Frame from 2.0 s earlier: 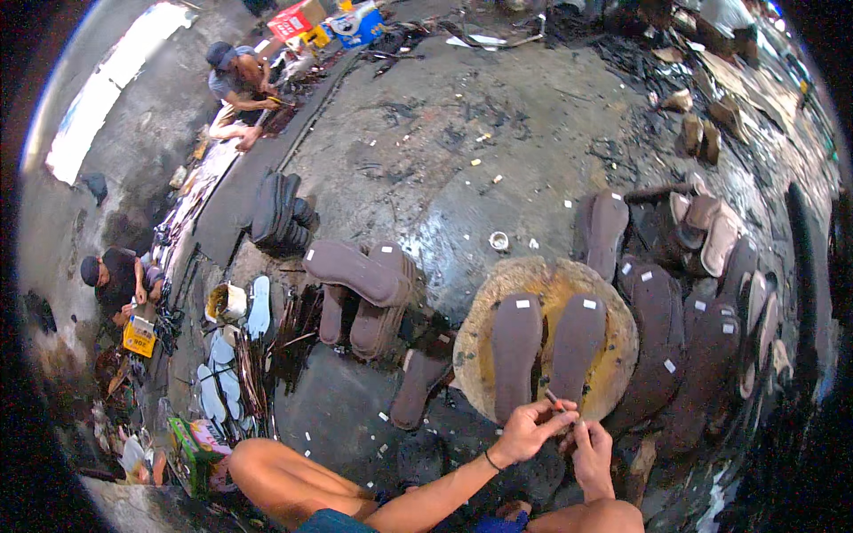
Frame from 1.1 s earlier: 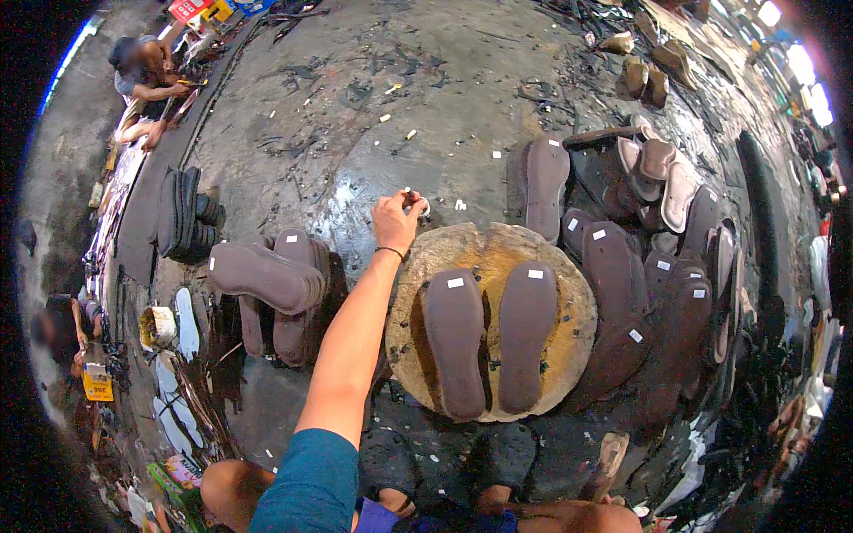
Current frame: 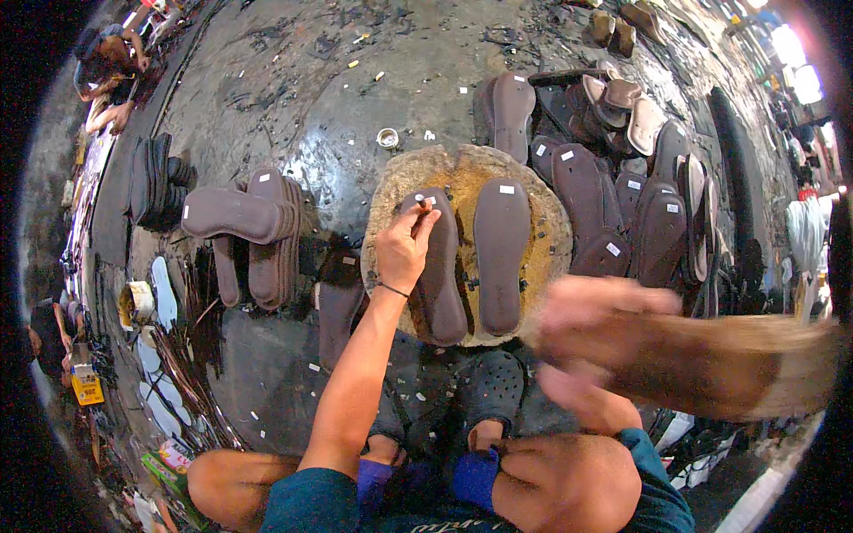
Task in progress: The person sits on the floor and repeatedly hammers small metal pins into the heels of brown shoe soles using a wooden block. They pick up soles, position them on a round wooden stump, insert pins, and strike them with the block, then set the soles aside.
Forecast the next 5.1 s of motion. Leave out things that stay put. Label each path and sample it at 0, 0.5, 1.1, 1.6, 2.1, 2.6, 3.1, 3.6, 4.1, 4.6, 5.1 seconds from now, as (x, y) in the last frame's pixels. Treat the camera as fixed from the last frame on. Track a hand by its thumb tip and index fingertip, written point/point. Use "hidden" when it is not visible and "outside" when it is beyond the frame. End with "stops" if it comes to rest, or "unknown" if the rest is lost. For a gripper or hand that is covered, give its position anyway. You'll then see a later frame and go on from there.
small metal punch: (422, 203) (433, 243) (478, 190) (493, 205) (465, 229) (454, 261) (486, 271) (450, 252) (433, 270) (462, 274) (414, 280)
wooden block mallet: (686, 360) (536, 253) (606, 250) (547, 254) (548, 274) (571, 306) (715, 365) (574, 304) (545, 308) (700, 407) (521, 313)
left hand: (436, 216)/(426, 209) (449, 246)/(447, 254) (497, 197)/(492, 195) (490, 225)/(490, 217) (473, 220)/(475, 224) (472, 267)/(471, 257) (498, 285)/(493, 275) (470, 260)/(469, 262) (447, 270)/(450, 270) (476, 285)/(466, 274) (422, 274)/(430, 276)
right hand: (557, 343)/(544, 296) (514, 295)/(498, 283) (547, 329)/(561, 302) (512, 310)/(508, 306) (517, 318)/(516, 307) (524, 353)/(534, 337) (628, 409)/(661, 339) (540, 358)/(532, 341) (511, 358)/(517, 343) (610, 420)/(643, 343) (518, 356)/(504, 351)

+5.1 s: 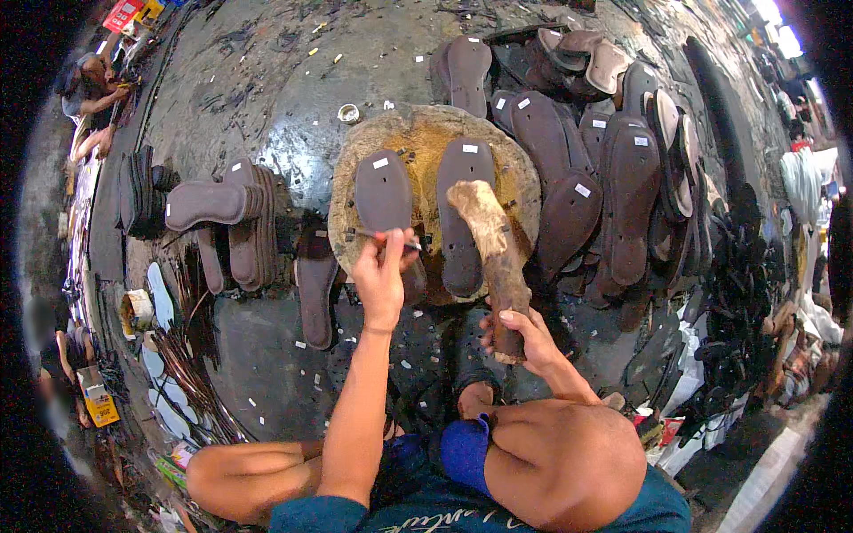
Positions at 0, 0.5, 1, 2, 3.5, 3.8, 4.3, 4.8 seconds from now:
small metal punch: (386, 239) (373, 248) (388, 245) (360, 253) (302, 271) (305, 300) (301, 272) (204, 219)
wooden block mallet: (498, 264) (485, 244) (653, 314) (463, 240) (547, 319) stops
brown shoe sole: (458, 220) (458, 220) (458, 220) (458, 220) (472, 206) (398, 217) (498, 68) (498, 68)
brown shoe sole: (316, 286) (316, 286) (316, 286) (316, 286) (319, 256) (320, 260) (332, 244) (478, 203)
left hand: (394, 232)/(403, 234) (382, 241)/(383, 238) (404, 250)/(394, 246) (365, 248)/(371, 245) (331, 286)/(307, 279) (323, 293)/(297, 295) (357, 263)/(334, 263) (238, 190)/(207, 210)
right hand: (502, 312)/(489, 309) (471, 314)/(479, 293) (605, 363)/(618, 251) (457, 313)/(466, 290) (447, 294)/(469, 242) (409, 299)/(406, 253) (416, 285)/(431, 208) (468, 264)/(507, 208)

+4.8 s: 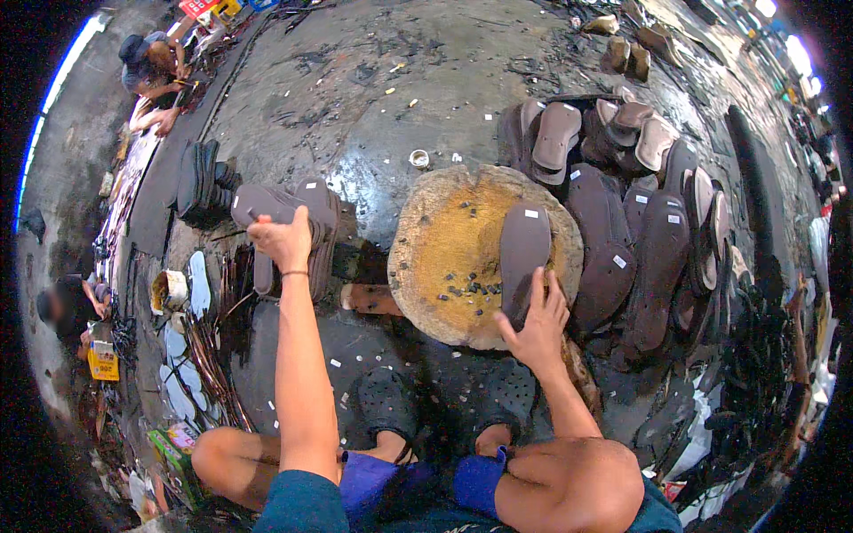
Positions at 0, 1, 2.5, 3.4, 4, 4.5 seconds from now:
small metal punch: (263, 227) (246, 251) (403, 154) (417, 210) (436, 241) (455, 271)
wooden block mallet: (578, 373) (578, 373) (570, 407) (530, 284) (447, 266) (518, 256)
brown shoe sole: (271, 207) (256, 229) (443, 260) stops
left hand: (301, 208)/(266, 219) (288, 241)/(256, 248) (415, 156)/(406, 153) (432, 214)/(430, 212) (436, 224)/(428, 212) (470, 275)/(466, 278)
right hand: (506, 315)/(549, 269) (458, 320)/(474, 282) (569, 446)/(603, 421) (507, 353)/(534, 324) (448, 328)/(451, 305) (499, 299)/(492, 296)

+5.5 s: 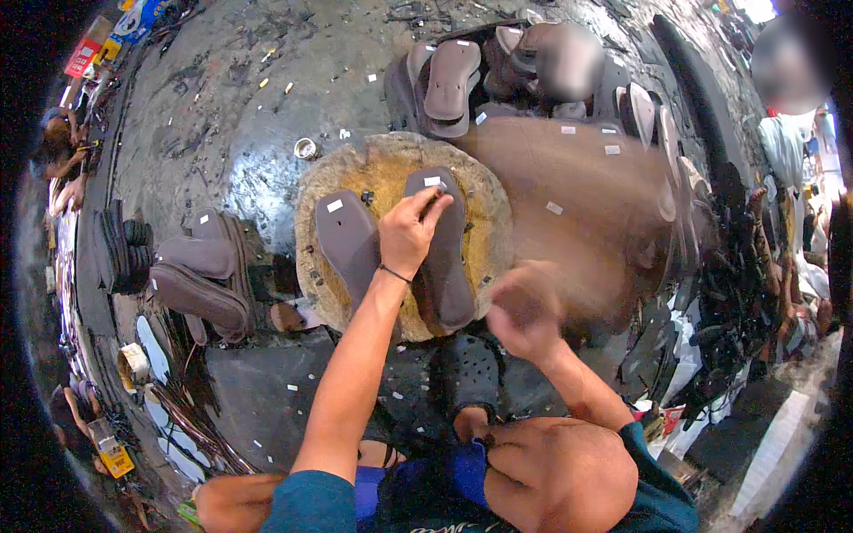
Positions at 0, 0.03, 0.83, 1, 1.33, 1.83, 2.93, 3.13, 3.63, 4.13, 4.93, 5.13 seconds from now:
small metal punch: (437, 192) (437, 195) (435, 282) (436, 303) (410, 252) hidden (400, 258) (417, 261) (377, 313) (341, 277) (323, 279) (372, 332)
wooden block mallet: (573, 227) (459, 237) (496, 253) (495, 274) (530, 281) (485, 301) (587, 249) (674, 389) (464, 294) (453, 283) (457, 257) (422, 276)
left hand: (426, 207)/(422, 198) (418, 215)/(416, 206) (451, 284)/(450, 281) (443, 300)/(445, 295) (433, 256)/(429, 252) (453, 277)/(446, 261) (418, 268)/(414, 266) (429, 280)/(423, 274) (395, 309)/(398, 307) (358, 279)/(357, 273) (342, 276)/(345, 280) (376, 327)/(379, 322)
right hand: (508, 339)/(517, 297) (481, 332)/(487, 301) (476, 305)/(470, 294) (475, 324)/(478, 313) (503, 353)/(512, 335) (521, 385)/(519, 351) (541, 372)/(550, 316) (537, 396)/(542, 331) (459, 347)/(453, 336) (451, 353)/(463, 320) (444, 338)/(439, 315) (417, 335)/(417, 321)

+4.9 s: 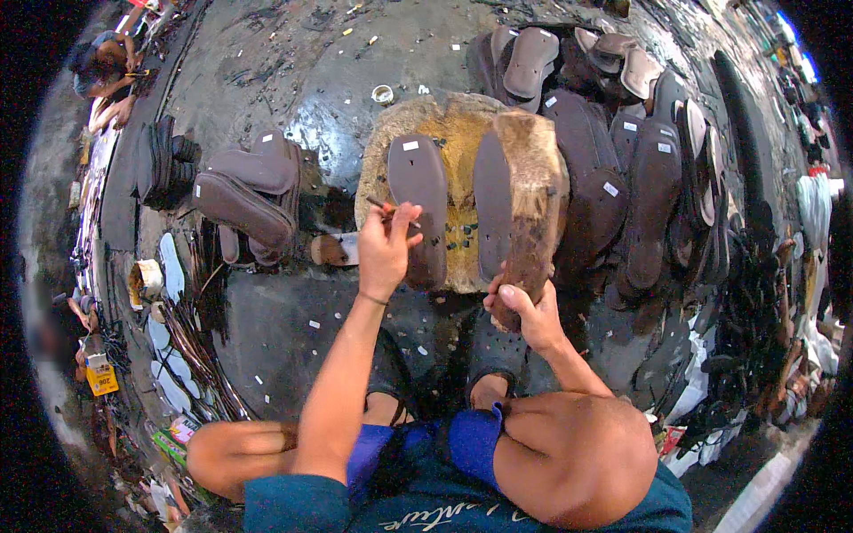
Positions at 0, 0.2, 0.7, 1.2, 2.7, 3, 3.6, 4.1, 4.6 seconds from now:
small metal punch: (392, 213) (428, 274) (389, 219) (416, 228) hidden (413, 225) (455, 238) (363, 82) (351, 113)
wooden block mallet: (529, 216) (490, 229) (508, 229) (676, 319) (572, 308) (572, 308) (572, 308) (563, 328) (592, 339)
brown shoe sole: (493, 200) (493, 200) (493, 200) (493, 200) (545, 60) (558, 49) stops
brown shoe sole: (420, 200) (420, 200) (420, 200) (420, 200) (523, 65) (528, 59) stops
brown shoe sole: (243, 208) (243, 208) (243, 208) (243, 208) (317, 169) (478, 197) (504, 183) stops
brown shoe sole: hidden hidden hidden hidden (310, 178) (436, 190) (423, 203) stops
left hand: (413, 213)/(413, 220) (435, 269)/(436, 267) (405, 223)/(406, 220) (424, 242)/(416, 233) (349, 204)/(325, 208) (440, 229)/(434, 218) (479, 252)/(474, 234) (379, 86)/(371, 84) (362, 111)/(364, 109)
right hand: (501, 291)/(496, 273) (471, 287)/(470, 277) (492, 306)/(499, 294) (528, 326)/(520, 279) (486, 179)/(522, 113) (483, 253)/(493, 215) (492, 260)/(484, 263) (552, 370)/(588, 348) (558, 378)/(584, 351)

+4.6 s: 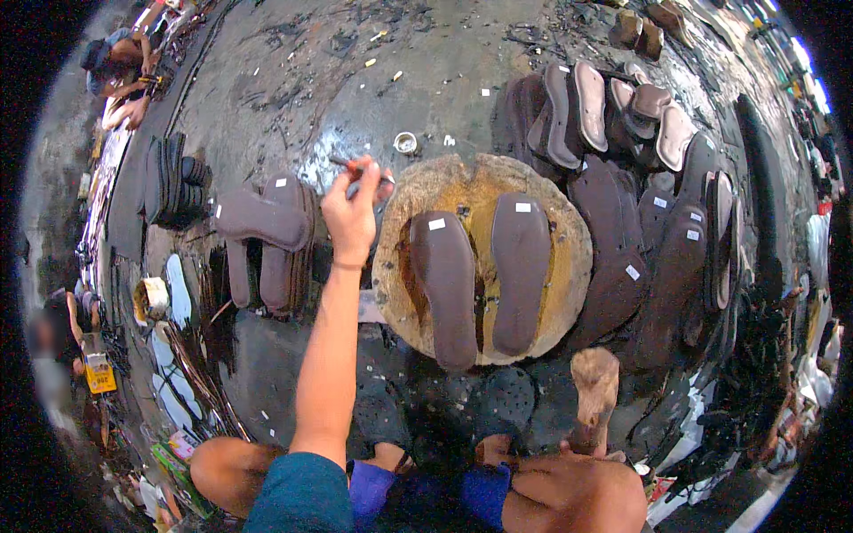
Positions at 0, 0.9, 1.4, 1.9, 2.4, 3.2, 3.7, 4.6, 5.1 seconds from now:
small metal punch: (357, 169) (392, 236) (414, 277) (477, 199) (502, 205) (507, 330) (510, 280) (471, 317) (484, 283)
wooden block mallet: (592, 402) (442, 305) (502, 282) (601, 297) (741, 436) (574, 320) (672, 359) (567, 334) (708, 386)
left hand: (370, 169)/(371, 164) (427, 248)/(421, 236) (436, 277)/(436, 277) (490, 203)/(488, 197) (516, 222)/(508, 214) (512, 332)/(514, 327) (524, 294)/(517, 286) (484, 314)/(485, 306) (501, 296)/(492, 290)
right hand: (556, 435)/(583, 409) (489, 363)/(489, 322) (487, 327)/(479, 315) (546, 353)/(555, 341) (640, 439)/(702, 351) (533, 363)/(535, 350) (596, 430)/(618, 398) (531, 369)/(532, 359) (633, 431)/(642, 387)

